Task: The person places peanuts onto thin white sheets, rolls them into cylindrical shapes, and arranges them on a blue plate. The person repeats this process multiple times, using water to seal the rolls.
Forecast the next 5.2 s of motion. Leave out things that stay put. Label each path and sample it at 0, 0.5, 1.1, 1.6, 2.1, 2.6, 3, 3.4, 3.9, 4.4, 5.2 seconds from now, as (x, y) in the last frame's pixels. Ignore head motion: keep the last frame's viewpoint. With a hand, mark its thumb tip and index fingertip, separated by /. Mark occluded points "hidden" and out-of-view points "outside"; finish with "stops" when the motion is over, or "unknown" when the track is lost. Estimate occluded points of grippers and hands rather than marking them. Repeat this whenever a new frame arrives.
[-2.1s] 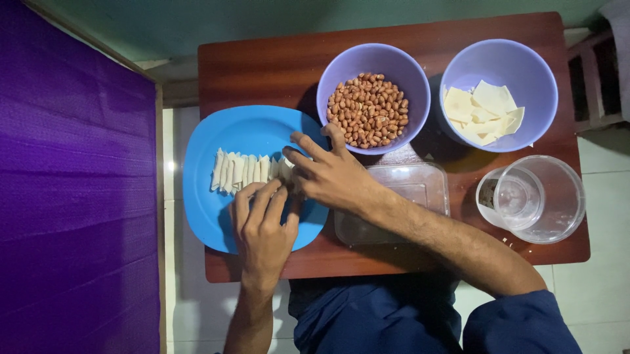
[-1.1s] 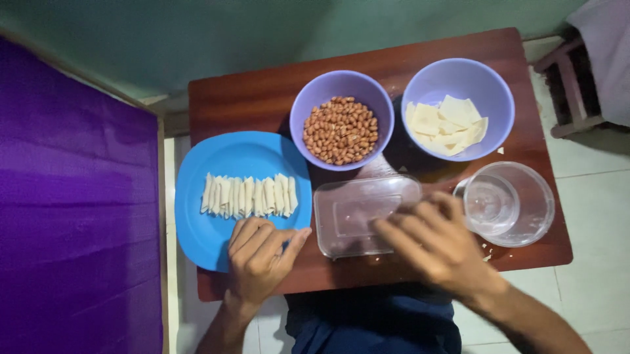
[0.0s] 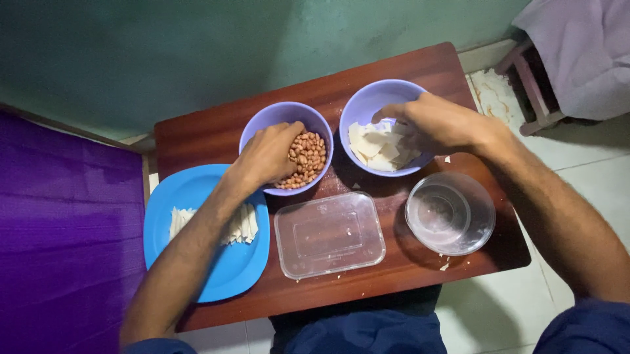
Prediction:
thin white wrapper sheet: (397, 139) (395, 117) (399, 114) (395, 123) (378, 112) (391, 129) (389, 129) (388, 131) (389, 147) (380, 147) (358, 161)
left hand: (291, 165)/(299, 136) (286, 158)/(299, 139) (341, 138)/(338, 129) (391, 128)/(388, 125) (383, 114)/(382, 113) (389, 127)/(386, 122) (376, 130)/(383, 123) (378, 136)/(378, 122) (386, 156)/(375, 102) (373, 153)/(363, 112) (355, 165)/(349, 129)
right hand: (405, 146)/(384, 123) (401, 127)/(383, 100) (408, 113)/(394, 87) (408, 130)/(395, 94) (396, 127)/(387, 107) (395, 135)/(392, 110) (407, 120)/(400, 117) (406, 140)/(391, 131) (395, 145)/(392, 134) (392, 141)/(389, 131) (370, 158)/(366, 142)

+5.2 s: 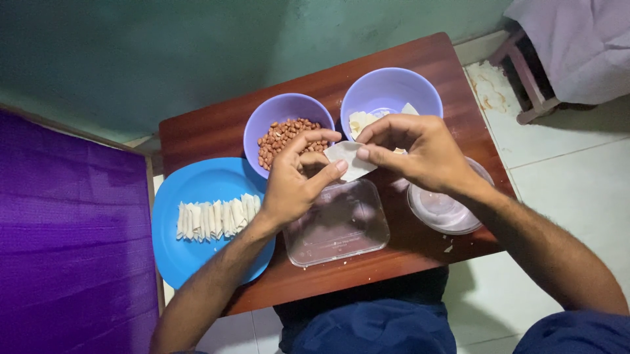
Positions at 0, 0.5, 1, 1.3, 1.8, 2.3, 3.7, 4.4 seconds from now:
thin white wrapper sheet: (349, 160) (337, 180) (324, 200) (328, 221) (330, 220) (332, 218) (332, 230) (327, 229)
left hand: (346, 164)/(340, 130) (334, 181)/(338, 164) (332, 204)/(323, 167) (323, 220)/(308, 195) (344, 253)/(330, 241) (342, 247)/(332, 228) (323, 240)/(328, 231) (325, 245)/(326, 241)
right hand: (360, 156)/(356, 141) (346, 168)/(342, 173) (334, 192)/(321, 173) (340, 216)/(321, 192) (346, 222)/(338, 212) (340, 242)/(338, 226) (346, 258)/(336, 248) (335, 255)/(333, 238)

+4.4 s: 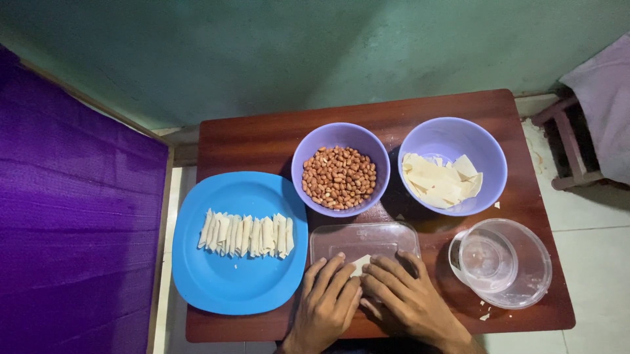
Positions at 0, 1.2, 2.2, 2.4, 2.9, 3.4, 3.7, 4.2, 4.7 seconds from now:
thin white wrapper sheet: (360, 267) (360, 269) (359, 271) (359, 275) (379, 290) (382, 292) (380, 292) (379, 287) (373, 287)
left hand: (358, 286)/(358, 280) (362, 283)/(352, 279) (360, 279)/(354, 256) (354, 277)/(352, 270) (375, 282)/(377, 276) (369, 286)/(375, 278) (364, 288)/(370, 286) (380, 293)/(373, 279) (367, 285)/(365, 280)
right hand: (363, 296)/(364, 278) (362, 291)/(371, 275) (370, 286)/(369, 277) (372, 286)/(369, 276) (385, 291)/(381, 282) (388, 299)/(380, 286) (384, 295)/(379, 285) (383, 293)/(385, 285) (384, 286)/(382, 279)

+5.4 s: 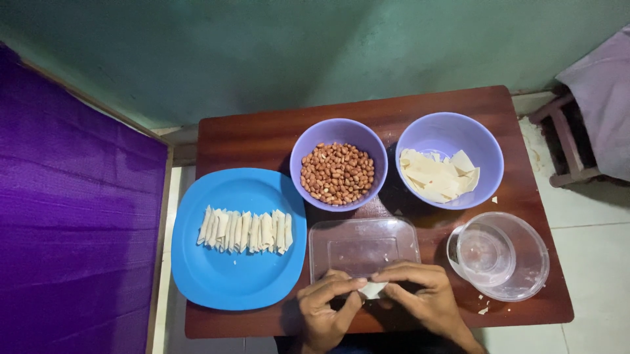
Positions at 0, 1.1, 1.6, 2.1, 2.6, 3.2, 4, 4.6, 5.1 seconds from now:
thin white wrapper sheet: (372, 289) (359, 261) (365, 267) stops
pinch of peanuts: hidden hidden hidden hidden hidden hidden (346, 129) (371, 154) (377, 177)
left hand: (361, 287)/(364, 282) (361, 274)/(365, 264) (348, 286)/(356, 289) (346, 328)/(358, 327) (307, 212)/(313, 208) (326, 185)/(324, 148) (329, 165)/(330, 133) (332, 171)/(352, 145) (327, 180)/(331, 171)
right hand: (383, 285)/(375, 279) (378, 289)/(373, 269) (398, 263)/(375, 239) (349, 179)/(349, 173) (338, 162)/(337, 155) (343, 158)/(335, 144) (352, 145)/(334, 137) (369, 159)/(364, 154) (386, 179)/(374, 173)

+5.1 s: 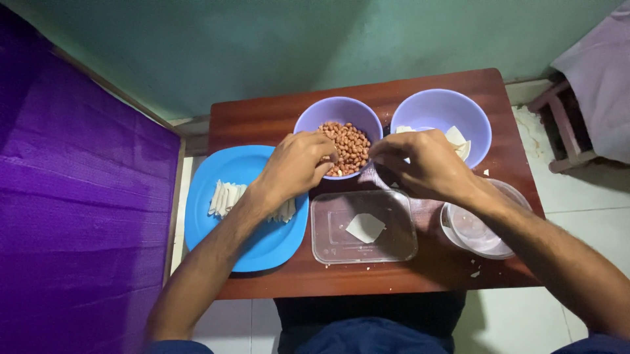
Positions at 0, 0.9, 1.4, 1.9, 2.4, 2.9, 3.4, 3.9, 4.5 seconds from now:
left hand: (330, 165)/(334, 157) (368, 243)/(364, 238) (365, 237)/(364, 236) stops
right hand: (383, 158)/(372, 154) (381, 239)/(371, 232) (376, 242)/(371, 238) (374, 242)/(374, 239) (376, 251)/(370, 235) (381, 243)/(377, 236) stops

